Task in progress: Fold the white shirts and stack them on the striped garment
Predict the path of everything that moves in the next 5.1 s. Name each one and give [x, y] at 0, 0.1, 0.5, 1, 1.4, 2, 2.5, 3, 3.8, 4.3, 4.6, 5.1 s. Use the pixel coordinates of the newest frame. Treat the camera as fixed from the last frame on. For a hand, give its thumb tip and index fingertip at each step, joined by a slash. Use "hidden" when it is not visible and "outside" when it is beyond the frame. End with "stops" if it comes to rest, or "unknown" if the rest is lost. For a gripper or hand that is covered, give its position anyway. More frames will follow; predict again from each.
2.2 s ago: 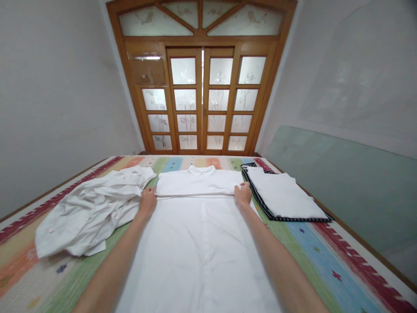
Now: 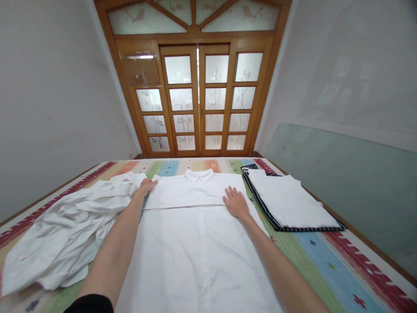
right hand: [224, 198]/[225, 189] [224, 198]/[225, 190] [224, 198]/[226, 190] [225, 198]/[227, 190] [225, 198]/[227, 190] [225, 198]/[227, 190] [224, 198]/[226, 190] [225, 198]/[227, 190] [231, 230]/[230, 213] [247, 241]/[252, 224] [251, 226]/[247, 217] [255, 221]/[253, 206]

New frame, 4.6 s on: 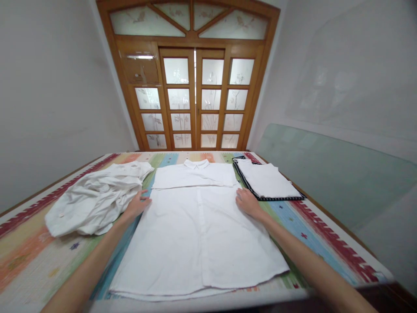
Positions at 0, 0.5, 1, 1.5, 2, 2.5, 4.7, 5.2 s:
white collared shirt: [197, 221] [197, 220] [198, 217] [198, 215] [198, 218] [198, 222] [198, 202] [197, 193]
left hand: [151, 199]/[147, 192] [153, 202]/[150, 196] [151, 206]/[152, 201] [148, 202]/[144, 202] [150, 201]/[145, 204] [147, 209]/[141, 215] [152, 201]/[150, 187] [155, 182]/[147, 178]
right hand: [237, 198]/[235, 193] [240, 195]/[240, 185] [246, 199]/[244, 193] [249, 194]/[250, 196] [244, 191]/[245, 194] [247, 201]/[257, 208] [243, 199]/[237, 186] [236, 179]/[238, 174]

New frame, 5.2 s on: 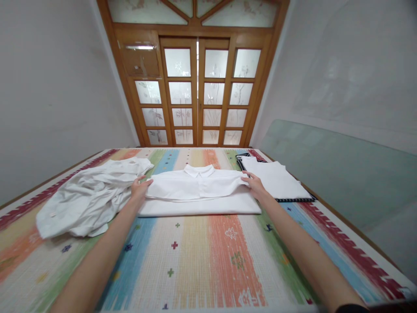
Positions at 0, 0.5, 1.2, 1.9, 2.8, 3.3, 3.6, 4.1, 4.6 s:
left hand: [153, 180]/[146, 176] [155, 187]/[152, 170] [157, 173]/[156, 174] [151, 189]/[146, 188] [145, 218]/[132, 226] [146, 216]/[133, 227] [145, 217]/[134, 227] [192, 208]/[191, 201] [212, 218]/[212, 201]
right hand: [240, 178]/[243, 173] [235, 183]/[236, 168] [239, 169]/[237, 169] [243, 194]/[241, 187] [258, 212]/[257, 205] [261, 209]/[260, 206] [260, 216]/[256, 214] [223, 198]/[219, 197] [191, 183]/[190, 178]

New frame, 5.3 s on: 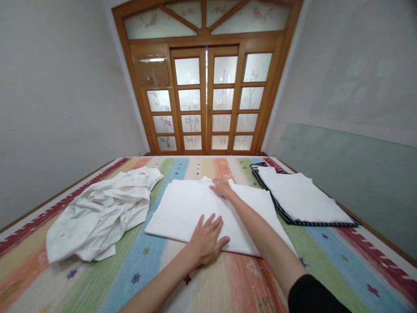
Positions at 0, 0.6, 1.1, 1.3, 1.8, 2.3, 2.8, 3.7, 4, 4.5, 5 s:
white collared shirt: [212, 211] [216, 223] [205, 218] [205, 219] [206, 219] [207, 220] [208, 226] [215, 223] [220, 211] stops
left hand: [227, 239]/[225, 222] [196, 216]/[200, 214] [181, 198]/[176, 191] [186, 201]/[182, 192] [183, 195]/[179, 192] [175, 187]/[169, 190] [181, 194]/[176, 195] [189, 209]/[192, 205] [206, 230]/[193, 227] [199, 208]/[194, 207] [186, 218]/[193, 212]
right hand: [210, 186]/[211, 181] [230, 196]/[236, 184] [236, 198]/[240, 186] [233, 206]/[230, 192] [234, 196]/[234, 187] [246, 185]/[246, 184] [241, 195]/[241, 192] [247, 254]/[232, 253] [258, 208]/[252, 207] [218, 235]/[218, 215] [244, 214]/[248, 203]

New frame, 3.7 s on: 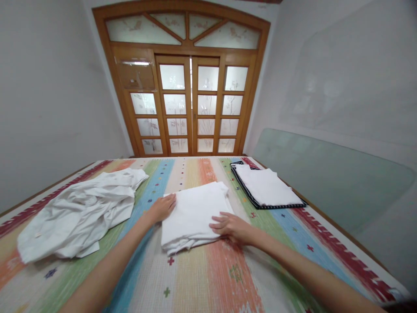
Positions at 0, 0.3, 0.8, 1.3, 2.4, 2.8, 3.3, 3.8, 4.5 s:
white collared shirt: [197, 214] [202, 204] [204, 202] [202, 205] [212, 215] [240, 197] [267, 174] [265, 184] [268, 185]
left hand: [174, 204]/[177, 201] [189, 220]/[178, 220] [182, 201]/[178, 201] [171, 212]/[177, 207] [195, 212]/[194, 207] [221, 198]/[217, 188] [253, 173]/[247, 169] [250, 186]/[247, 184] [245, 205]/[244, 194]
right hand: [224, 236]/[211, 237] [234, 198]/[229, 198] [199, 223]/[200, 207] [222, 204]/[226, 196] [227, 209]/[225, 203] [253, 192]/[249, 186] [277, 169]/[280, 164] [279, 180]/[283, 175] [250, 185]/[252, 179]

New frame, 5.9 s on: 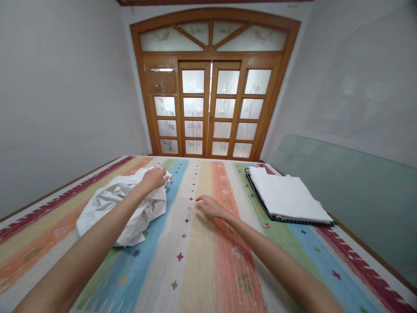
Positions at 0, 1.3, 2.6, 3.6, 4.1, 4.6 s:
crumpled white shirt: [124, 206] [162, 190] [181, 200] [211, 197] [206, 201] [195, 209]
rumpled white shirt: hidden [142, 241] [125, 214] [136, 197] [113, 197] [113, 197]
left hand: [167, 178]/[164, 177] [167, 205]/[167, 185] [201, 242]/[204, 236] [166, 197]/[169, 193] [155, 189]/[155, 184] [190, 191]/[190, 187]
right hand: [197, 205]/[194, 203] [214, 164]/[216, 162] [191, 187]/[189, 172] [238, 168]/[236, 172] [220, 180]/[223, 184] [206, 199]/[211, 203]

